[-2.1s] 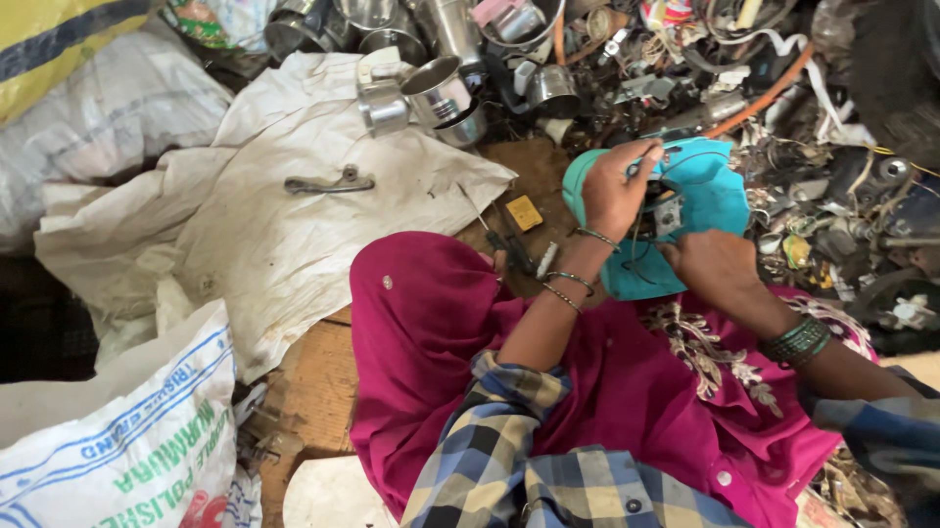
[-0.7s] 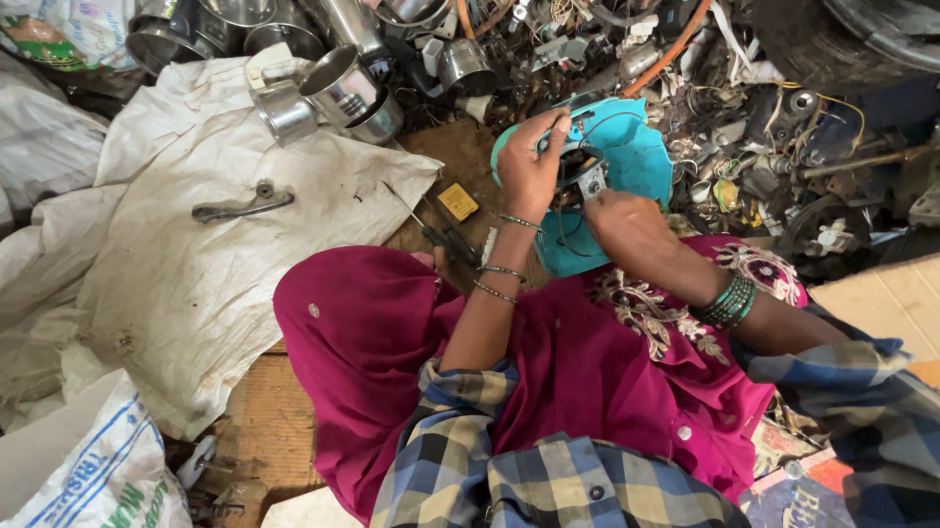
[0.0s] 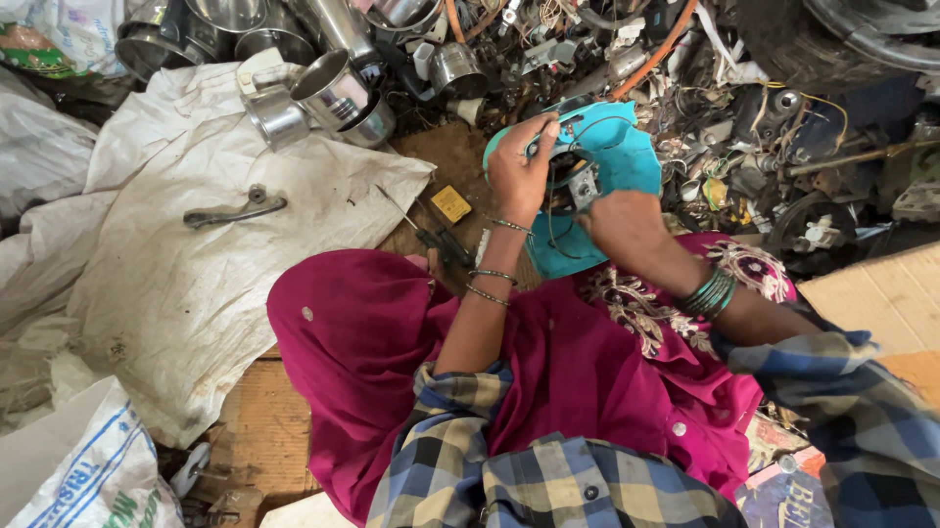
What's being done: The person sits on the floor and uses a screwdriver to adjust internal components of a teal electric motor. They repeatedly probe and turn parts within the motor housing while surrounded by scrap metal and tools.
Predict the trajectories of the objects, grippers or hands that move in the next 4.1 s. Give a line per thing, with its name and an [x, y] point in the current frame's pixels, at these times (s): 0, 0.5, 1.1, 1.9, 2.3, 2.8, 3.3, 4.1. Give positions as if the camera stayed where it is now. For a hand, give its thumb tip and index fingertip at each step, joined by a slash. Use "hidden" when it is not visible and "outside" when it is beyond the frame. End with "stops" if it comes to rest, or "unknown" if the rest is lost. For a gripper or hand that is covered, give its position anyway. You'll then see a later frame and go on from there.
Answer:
teal motor housing: [582, 185] [568, 184] [560, 196] [569, 189] stops
dark green-handled screwdriver: [576, 216] [583, 229] [615, 205] [621, 187] [612, 170] [601, 165] [607, 157] [612, 164]
left hand: [555, 124]/[551, 116] [523, 123]/[521, 114] [510, 144]/[508, 132] [529, 146]/[525, 130] [523, 137]/[523, 120] [526, 139]/[526, 122] [530, 142]/[533, 124] [527, 135]/[527, 121]
right hand: [577, 223]/[598, 227] [583, 241]/[592, 226] [614, 214]/[625, 199] [615, 195]/[621, 186] [612, 178]/[617, 168] [624, 181]/[611, 160] [600, 163]/[634, 169] [615, 174]/[627, 156]

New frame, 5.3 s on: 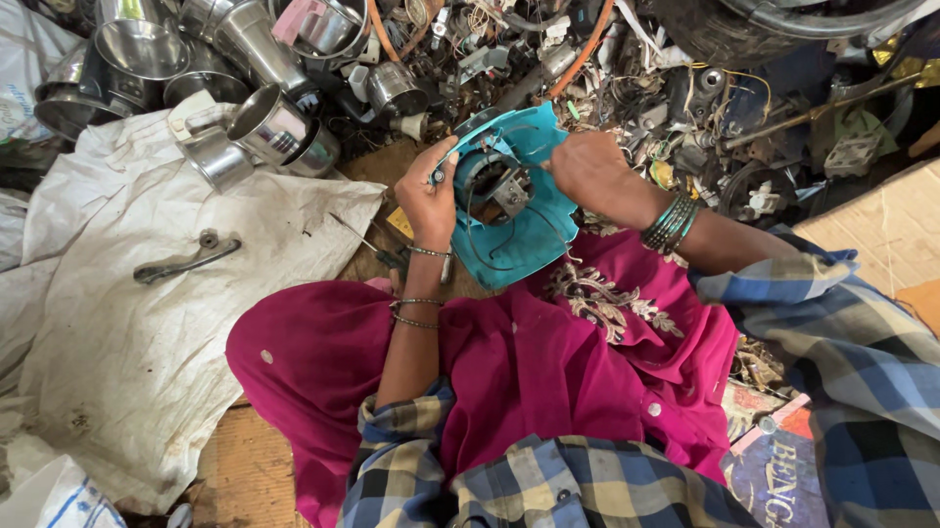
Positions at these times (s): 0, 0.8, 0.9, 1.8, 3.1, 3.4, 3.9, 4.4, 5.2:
dark green-handled screwdriver: [542, 166] [557, 146] [560, 144] [525, 151] [561, 191] [558, 188] [552, 183] [565, 174] [551, 167]
left hand: [455, 153]/[451, 138] [452, 152]/[448, 137] [452, 153]/[448, 138] [459, 151]/[457, 134] [449, 119]/[449, 103] [448, 123]/[452, 104] [450, 123]/[455, 107] [469, 130]/[481, 107] [468, 127]/[484, 106]
right hand: [543, 169]/[572, 174] [573, 159]/[576, 151] [562, 156]/[566, 156] [524, 165]/[535, 163] [564, 200]/[565, 182] [561, 198]/[561, 179] [563, 191]/[557, 184] [575, 172]/[573, 186] [563, 181]/[576, 175]

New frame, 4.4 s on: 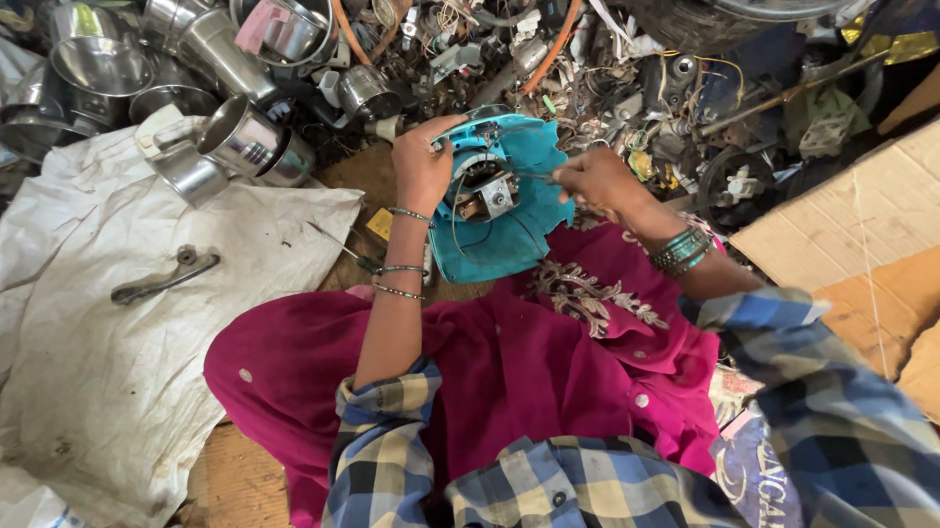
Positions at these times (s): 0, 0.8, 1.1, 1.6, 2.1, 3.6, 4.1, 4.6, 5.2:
dark green-handled screwdriver: [549, 177] [534, 172] [531, 174] [536, 172] [529, 167] [555, 203] [555, 203] [550, 188] [536, 189]
left hand: [450, 141]/[461, 116] [449, 137]/[464, 116] [451, 136]/[466, 114] [453, 134]/[465, 110] [453, 135]/[464, 108] [451, 134]/[463, 108] [452, 135]/[464, 109] [461, 130]/[472, 106] [466, 134]/[479, 111]
right hand: [559, 175]/[557, 189] [548, 185]/[560, 178] [553, 182]/[570, 174] [537, 171]/[570, 176] [555, 171]/[547, 162] [559, 215]/[564, 201] [559, 212]/[564, 199] [558, 184]/[560, 201] [558, 198]/[563, 192]

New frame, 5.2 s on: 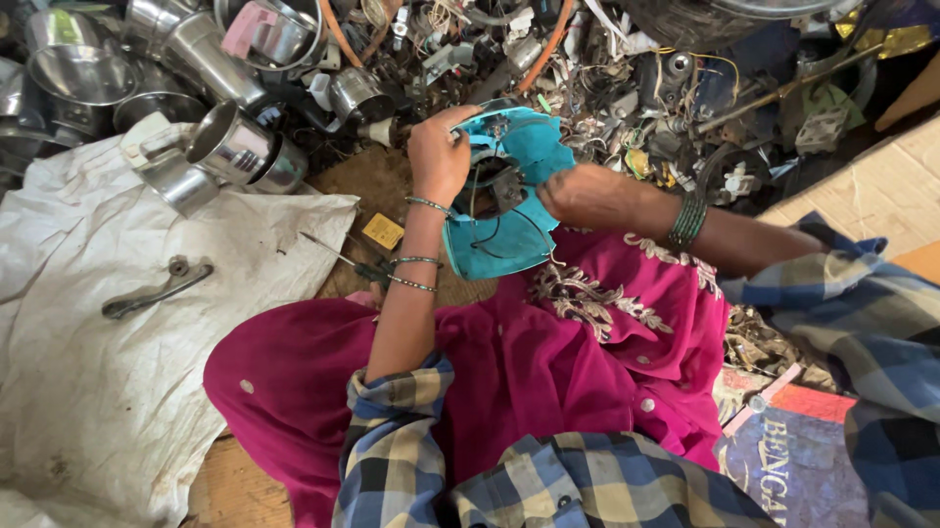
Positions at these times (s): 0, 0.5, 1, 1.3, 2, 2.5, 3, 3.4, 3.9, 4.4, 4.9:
dark green-handled screwdriver: [535, 186] [536, 181] [531, 183] [536, 178] [519, 248] [507, 243] [508, 230] [496, 213] [492, 191] [498, 212] [478, 226]
left hand: [464, 133]/[476, 110] [457, 134]/[468, 108] [457, 131]/[467, 105] [451, 133]/[459, 105] stops
right hand: [557, 195]/[562, 189] [536, 183]/[571, 192] [558, 195]/[554, 186] [564, 186]/[556, 173] [522, 261]/[524, 238] [505, 254]/[505, 231] [514, 242]/[508, 228] [500, 214]/[494, 212] [506, 215]/[503, 187] [503, 220]/[525, 210] [505, 235]/[511, 233]

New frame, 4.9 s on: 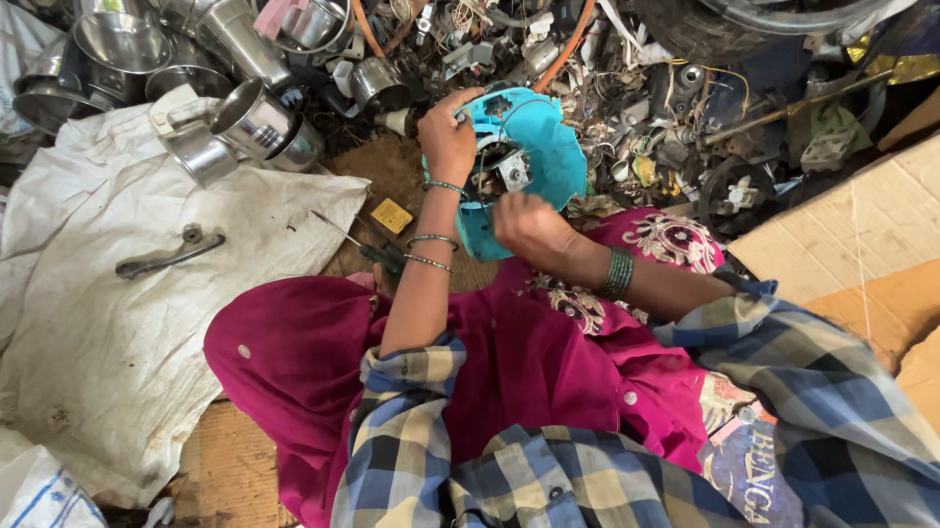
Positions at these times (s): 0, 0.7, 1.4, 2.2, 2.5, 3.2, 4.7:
dark green-handled screwdriver: [491, 207] [490, 200] [568, 220] [568, 182] [569, 180] [565, 180] [544, 159]
left hand: [466, 116]/[479, 88] [480, 113]/[489, 93] [494, 110]/[487, 96] [495, 102]/[486, 94] [494, 102]/[487, 95] [494, 105]/[487, 97] [504, 100]/[501, 92]
right hand: [516, 218]/[522, 216] [515, 217]/[515, 214] [566, 231]/[570, 211] [568, 192]/[572, 172] [569, 191]/[572, 172] [568, 192]/[570, 173] [572, 166]/[569, 151]

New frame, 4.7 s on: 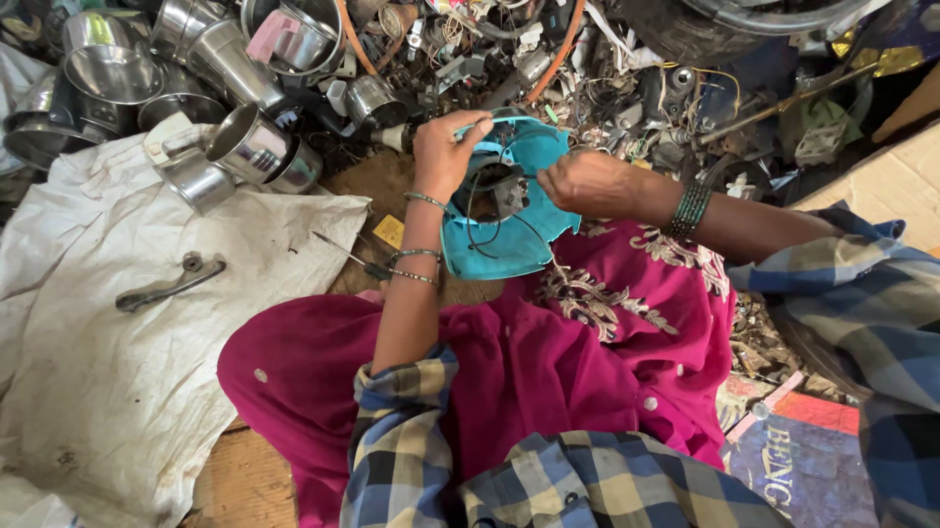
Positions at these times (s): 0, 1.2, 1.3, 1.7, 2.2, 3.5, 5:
teal motor housing: [505, 195] [474, 181] [476, 181] [479, 181] [477, 193] [472, 196] [477, 178]
left hand: [490, 124]/[487, 116] [395, 135]/[393, 129] [395, 142]/[390, 134] [413, 181]/[407, 165] [430, 219]/[387, 187] [417, 269]/[385, 213] [416, 115]/[410, 104]
right hand: [561, 183]/[557, 169] [569, 185]/[549, 185] [569, 187]/[539, 185] [509, 232]/[500, 225] [512, 243]/[507, 229] [529, 234]/[524, 222] [535, 202]/[546, 165]

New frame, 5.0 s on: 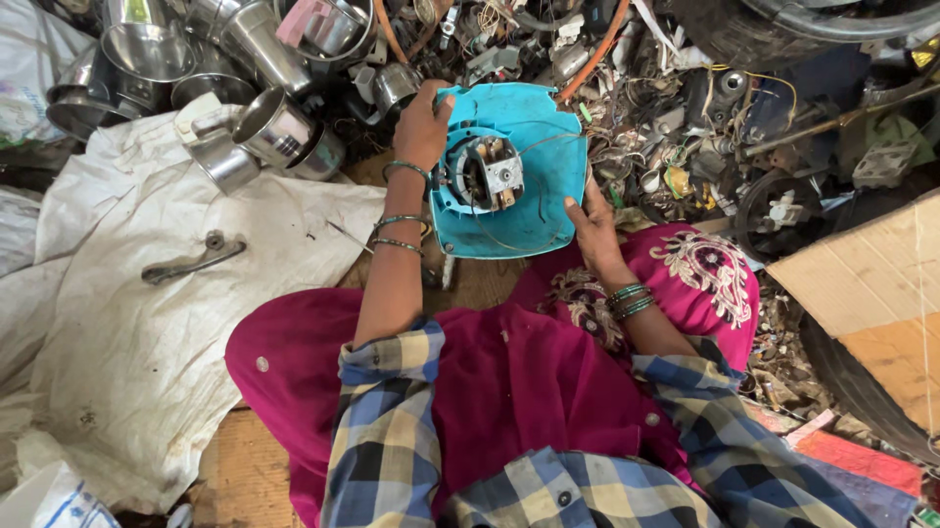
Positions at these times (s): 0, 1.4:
right hand: [564, 199]/[579, 161] [436, 277]/[419, 256]

